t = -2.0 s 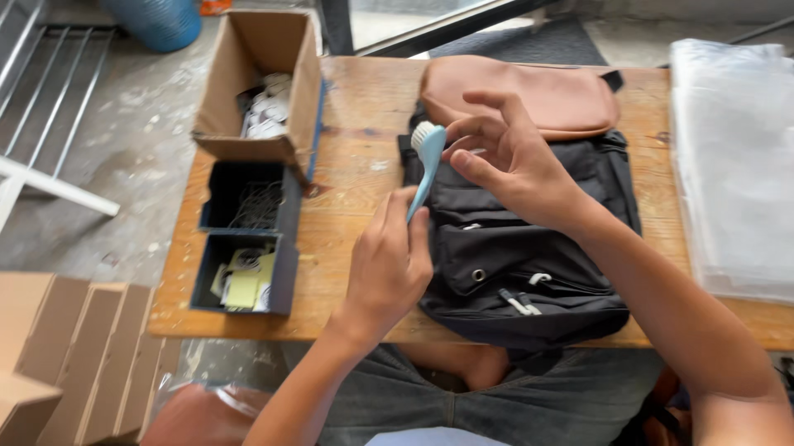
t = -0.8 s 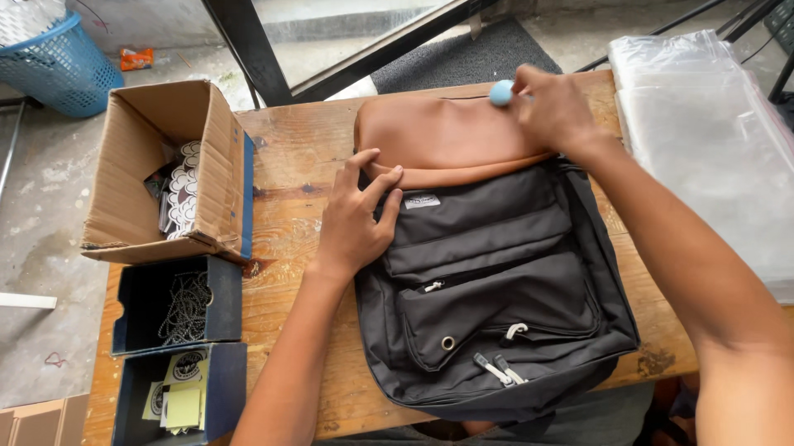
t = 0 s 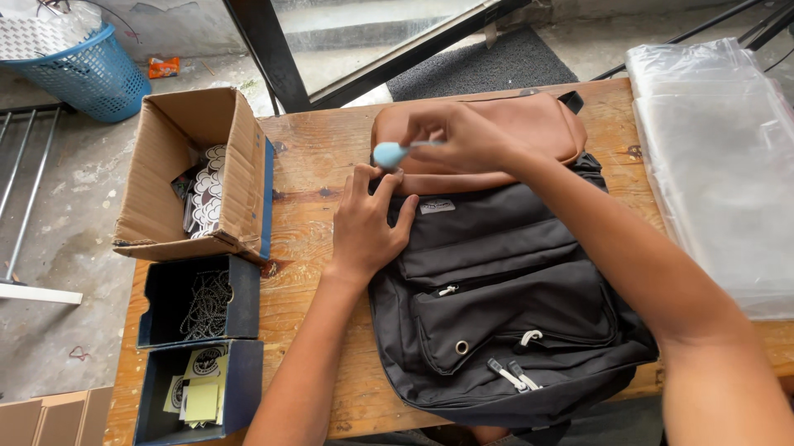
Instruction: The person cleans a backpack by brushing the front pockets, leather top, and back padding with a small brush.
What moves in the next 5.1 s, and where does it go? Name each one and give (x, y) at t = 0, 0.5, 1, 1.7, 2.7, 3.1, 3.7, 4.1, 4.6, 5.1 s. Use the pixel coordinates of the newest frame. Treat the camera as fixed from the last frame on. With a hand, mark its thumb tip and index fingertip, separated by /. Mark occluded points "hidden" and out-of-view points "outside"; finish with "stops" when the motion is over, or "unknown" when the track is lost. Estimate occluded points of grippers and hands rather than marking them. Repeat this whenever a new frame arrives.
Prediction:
small light blue brush: (404, 151) (389, 109) (417, 91) (536, 117) (620, 132) (533, 136) (517, 88) (517, 124) (441, 164) (547, 152)
left hand: (414, 197)/(399, 180) (414, 197)/(400, 173) (413, 197)/(401, 175) (419, 199)/(406, 170) (417, 198)/(408, 172) (416, 197)/(407, 169) (417, 198)/(406, 169) (418, 199)/(406, 170) (394, 201)/(402, 164) (424, 203)/(403, 166)
right hand: (410, 147)/(410, 148) (398, 113)/(385, 121) (439, 102)/(435, 96) (536, 130)/(533, 121) (631, 141)/(621, 141) (527, 150)/(532, 143) (526, 96)/(524, 93) (509, 140)/(488, 116) (446, 182)/(437, 168) (537, 166)/(537, 154)

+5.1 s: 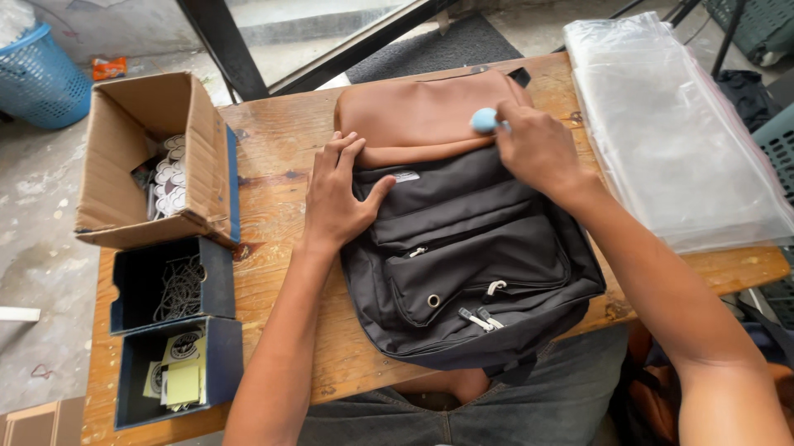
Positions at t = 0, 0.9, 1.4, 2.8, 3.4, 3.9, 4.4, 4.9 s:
small light blue brush: (496, 121) (469, 244) (490, 227) (549, 203) (598, 195) (625, 166) (547, 192) (429, 243)
left hand: (387, 176)/(364, 141) (411, 198)/(370, 145) (427, 273)/(422, 205) (404, 219)/(402, 222) (404, 220)/(403, 221) (406, 222)/(404, 224) (402, 251)/(393, 224) (382, 230)/(374, 224)
right hand: (488, 134)/(488, 124) (479, 246)/(477, 238) (500, 234)/(492, 217) (568, 214)/(558, 201) (606, 212)/(599, 197) (642, 173)/(634, 159) (563, 203)/(553, 187) (445, 245)/(432, 235)

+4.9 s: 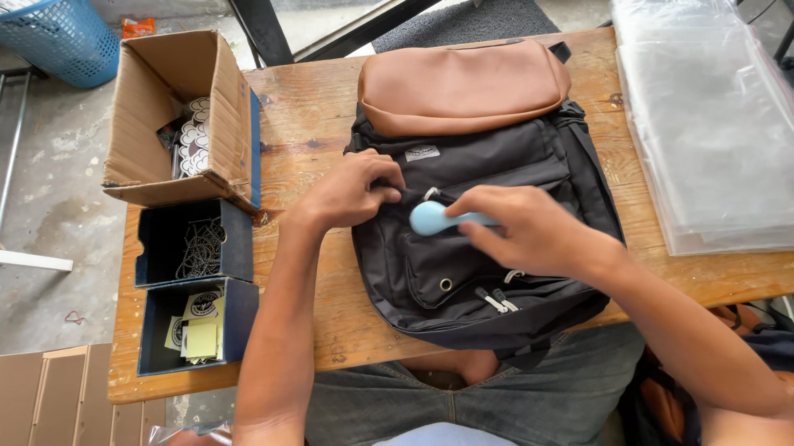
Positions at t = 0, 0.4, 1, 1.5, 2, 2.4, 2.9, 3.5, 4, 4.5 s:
small light blue brush: (449, 218) (526, 179) (495, 229) (624, 189) (545, 278) (536, 283) (534, 277) (495, 274) (541, 255) (475, 268)
left hand: (401, 204)/(394, 197) (403, 194)/(389, 190) (430, 260)/(430, 222) (430, 262)/(428, 220) (440, 287)/(437, 276) (443, 271)/(431, 255) (427, 311)/(429, 288) (431, 264)/(424, 267) (439, 264)/(432, 262) (438, 263)/(431, 262)
right hand: (466, 221)/(453, 210) (538, 202)/(519, 191) (510, 233)/(502, 223) (638, 198)/(633, 196) (562, 285)/(547, 268) (550, 290)/(546, 281) (548, 286)/(538, 273) (514, 278)/(501, 261) (556, 263)/(543, 258) (489, 267)/(483, 267)

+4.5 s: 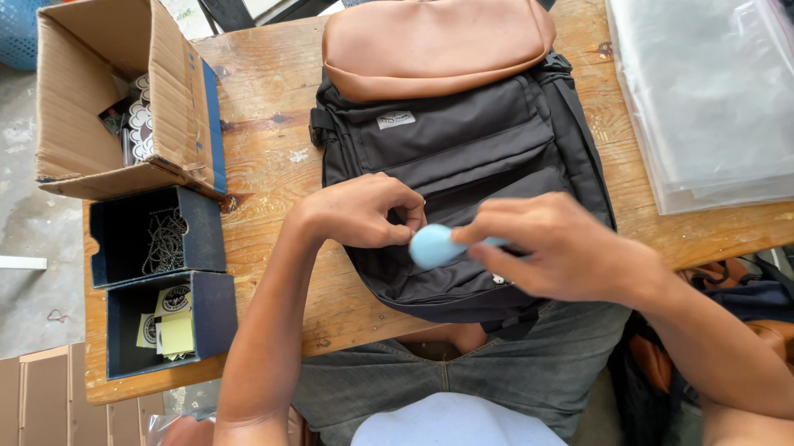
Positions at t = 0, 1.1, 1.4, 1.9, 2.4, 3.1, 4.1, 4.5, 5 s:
small light blue brush: (454, 243) (576, 217) (598, 242) (571, 231) (575, 229) (576, 199) (469, 110) (463, 133) (475, 145)
left hand: (416, 239)/(410, 238) (408, 234)/(395, 237) (405, 234)/(400, 239) (419, 235)/(412, 239) (442, 251)/(432, 240) (485, 236)/(476, 235) (380, 104)/(377, 58) (385, 53)/(377, 52) (366, 10)/(360, 31)
right hand: (469, 241)/(462, 242) (604, 235)/(600, 220) (601, 266)/(588, 260) (586, 232)/(563, 221) (594, 230)/(564, 221) (584, 217)/(581, 190) (456, 146)/(464, 93) (450, 162)/(459, 117) (463, 168)/(487, 147)

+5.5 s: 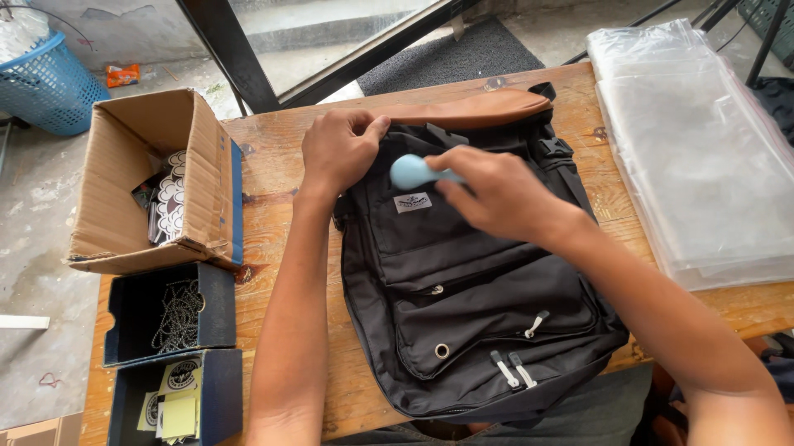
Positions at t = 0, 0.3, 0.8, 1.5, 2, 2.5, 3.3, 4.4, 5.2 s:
small light blue brush: (428, 172) (482, 171) (483, 165) (409, 203) (412, 174) (547, 131) (574, 145) (586, 148) (584, 164)
left hand: (386, 119)/(382, 134) (389, 125)/(385, 138) (390, 128)/(386, 141) (390, 138)/(387, 148) (389, 142)/(389, 149) (393, 146)/(392, 153) (421, 177)/(412, 174) (515, 198)/(522, 202) (520, 200)/(524, 206)
right hand: (444, 176)/(432, 160) (494, 183)/(482, 176) (493, 168)/(498, 163) (421, 194)/(427, 192) (422, 176)/(428, 174) (549, 145)/(559, 143) (547, 172)/(570, 172) (562, 177)/(592, 156) (581, 180)/(580, 175)

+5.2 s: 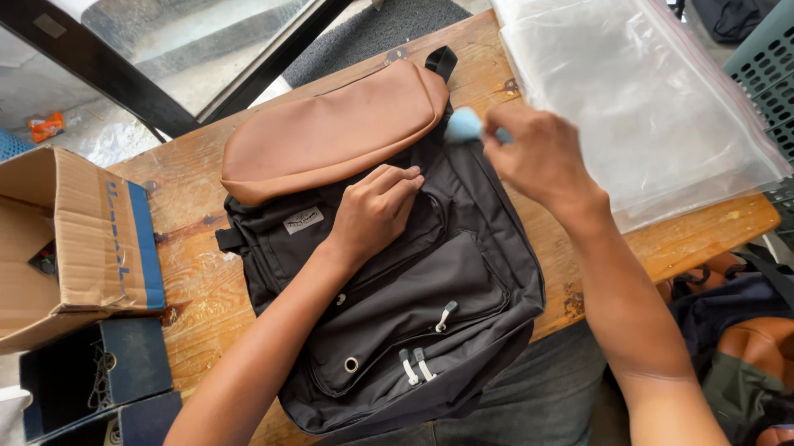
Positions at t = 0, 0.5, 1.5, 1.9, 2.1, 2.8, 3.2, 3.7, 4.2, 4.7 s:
small light blue brush: (480, 128) (487, 167) (461, 162) (451, 141) (355, 204) (337, 200) (288, 210) (285, 207) (314, 301) (278, 286)
black backpack with brown leather flap: (385, 248) (384, 248) (375, 249) (380, 257) (380, 257) (386, 248) (393, 246) (412, 236) stops
left hand: (416, 182)/(423, 187) (415, 181)/(421, 188) (410, 184)/(410, 194) (415, 222)/(425, 188) (302, 268)/(312, 239) (274, 250)/(240, 234) (284, 241)/(254, 216) (283, 238)/(261, 216) (280, 235)/(261, 212) (274, 235)/(260, 215)
right hand: (480, 145)/(481, 139) (501, 156)/(502, 146) (469, 167)/(473, 155) (447, 154)/(465, 153) (346, 232)/(381, 193) (318, 245)/(333, 224) (281, 257)/(310, 223) (310, 236)/(305, 195) (328, 310)/(318, 294) (299, 306)/(277, 280)

